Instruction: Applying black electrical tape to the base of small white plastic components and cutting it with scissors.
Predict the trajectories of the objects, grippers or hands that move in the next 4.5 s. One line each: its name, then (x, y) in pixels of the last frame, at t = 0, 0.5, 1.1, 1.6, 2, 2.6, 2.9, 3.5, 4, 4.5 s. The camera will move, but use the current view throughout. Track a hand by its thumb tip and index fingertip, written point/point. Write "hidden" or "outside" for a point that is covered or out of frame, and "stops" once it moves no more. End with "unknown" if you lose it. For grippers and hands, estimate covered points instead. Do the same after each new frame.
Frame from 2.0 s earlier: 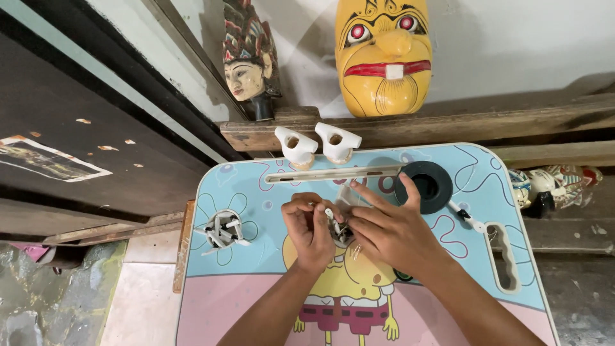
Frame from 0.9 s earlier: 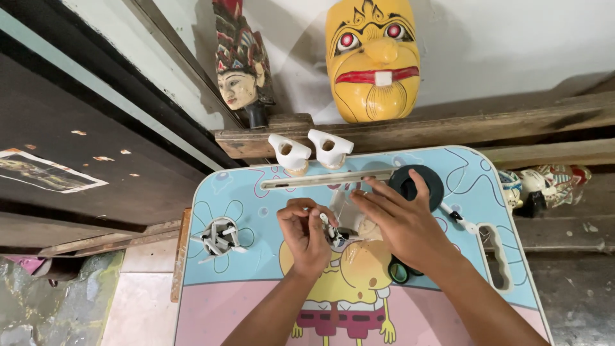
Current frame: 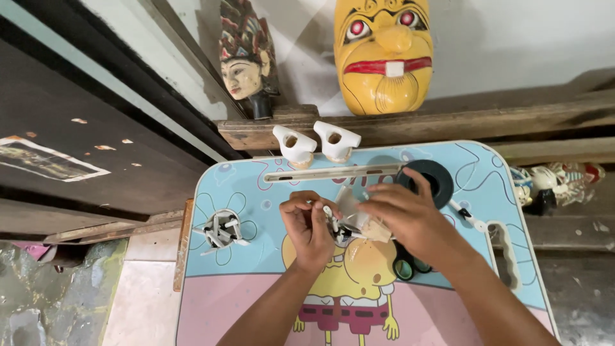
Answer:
short white string: hidden (396, 202) hidden hidden hidden (365, 199) (371, 200) (383, 204) (393, 206) (412, 209)
right hand: (374, 213)/(357, 208) (405, 198)/(396, 200) (393, 199)/(378, 200) (374, 191)/(360, 188) (372, 178)/(359, 182) (369, 188)/(371, 191) (359, 176)/(353, 184) (365, 188)/(366, 189) (416, 208)/(417, 210) (448, 214)/(449, 208)

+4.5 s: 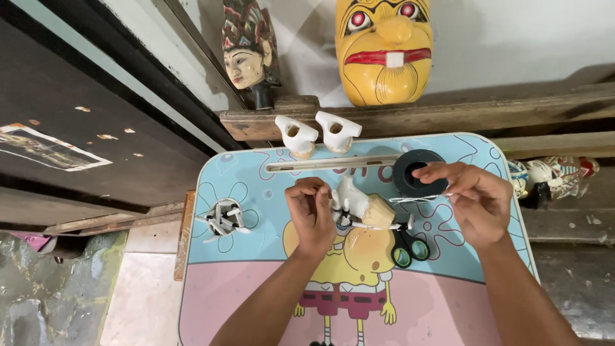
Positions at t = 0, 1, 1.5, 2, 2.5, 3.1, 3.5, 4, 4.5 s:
small white plastic arm piece with black band: (338, 206) (357, 219) (365, 222) (365, 222) (372, 225) (374, 222) (377, 221) (371, 221) (376, 224)
short white string: (415, 199) hidden hidden hidden hidden hidden hidden (367, 207) (368, 203)
left hand: (325, 191)/(313, 192) (353, 205)/(341, 209) (345, 205)/(337, 210) (320, 189)/(309, 195) (347, 208)/(341, 212) (355, 210)/(349, 212) (377, 220)/(374, 208) (359, 208)/(362, 208) (349, 200)/(354, 202)
right hand: (451, 204)/(452, 198) (364, 222)/(365, 197) (370, 220)/(369, 210) (371, 223)/(370, 214) (370, 226)/(371, 218) (377, 220)/(375, 212) (379, 218)/(378, 209) (381, 219)/(380, 208) (385, 211)/(384, 203)

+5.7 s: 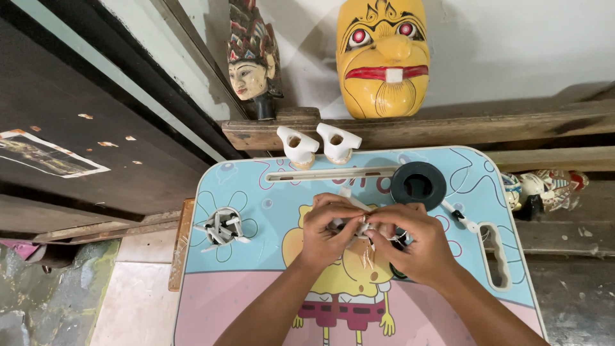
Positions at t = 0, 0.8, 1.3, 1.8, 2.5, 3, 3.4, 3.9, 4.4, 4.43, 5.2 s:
small white plastic arm piece with black band: (366, 231) (371, 231) (371, 233) (371, 235) (374, 236) (375, 238) (377, 237) (371, 245) (375, 249) stops
short white string: hidden (383, 241) (384, 241) (383, 242) (385, 241) (376, 231) (369, 224) (368, 230) hidden hidden hidden
left hand: (364, 217)/(362, 213) (365, 215)/(356, 201) (359, 221)/(366, 222) (356, 218)/(358, 235) (371, 224)/(371, 225) (373, 219)/(359, 212) (373, 226)/(378, 216) (373, 236)/(375, 222) (379, 237)/(379, 230) (378, 236)/(378, 230) (376, 240)/(366, 232)
right hand: (369, 232)/(368, 220) (425, 189)/(425, 186) (448, 177)/(451, 172) (408, 198)/(402, 201) (396, 219)/(397, 215) (367, 232)/(374, 229) (377, 227)/(378, 224) (375, 237)/(373, 227) (379, 239)/(377, 231) (379, 239)/(376, 231) (372, 244)/(375, 237)

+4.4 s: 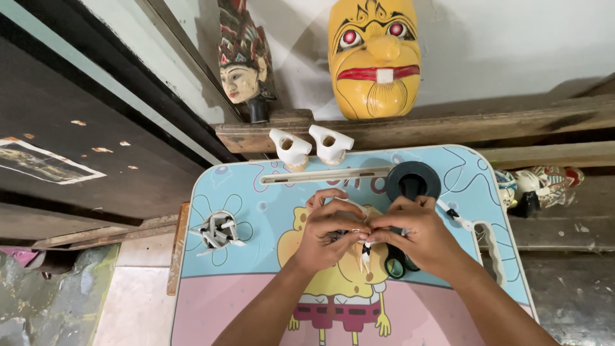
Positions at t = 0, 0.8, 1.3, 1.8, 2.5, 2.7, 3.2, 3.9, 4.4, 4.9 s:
small white plastic arm piece with black band: (366, 248) (368, 245) (365, 246) (360, 239) (361, 235) (357, 235) (358, 235) (360, 231) stops
left hand: (369, 235)/(369, 229) (368, 239)/(358, 231) (361, 230)/(355, 224) (358, 224)/(354, 218) (356, 227)/(354, 223) (348, 223)/(354, 223) (352, 222)/(351, 222) (355, 219)/(353, 214) (361, 219)/(357, 212) (361, 219)/(358, 213)
right hand: (371, 238)/(368, 230) (364, 243)/(367, 236) (369, 242)/(366, 213) (363, 228)/(363, 220) (365, 227)/(361, 218) (361, 230)/(359, 227) (361, 231)/(359, 229) (366, 221)/(363, 214) (367, 220)/(368, 212) (366, 226)/(365, 205)

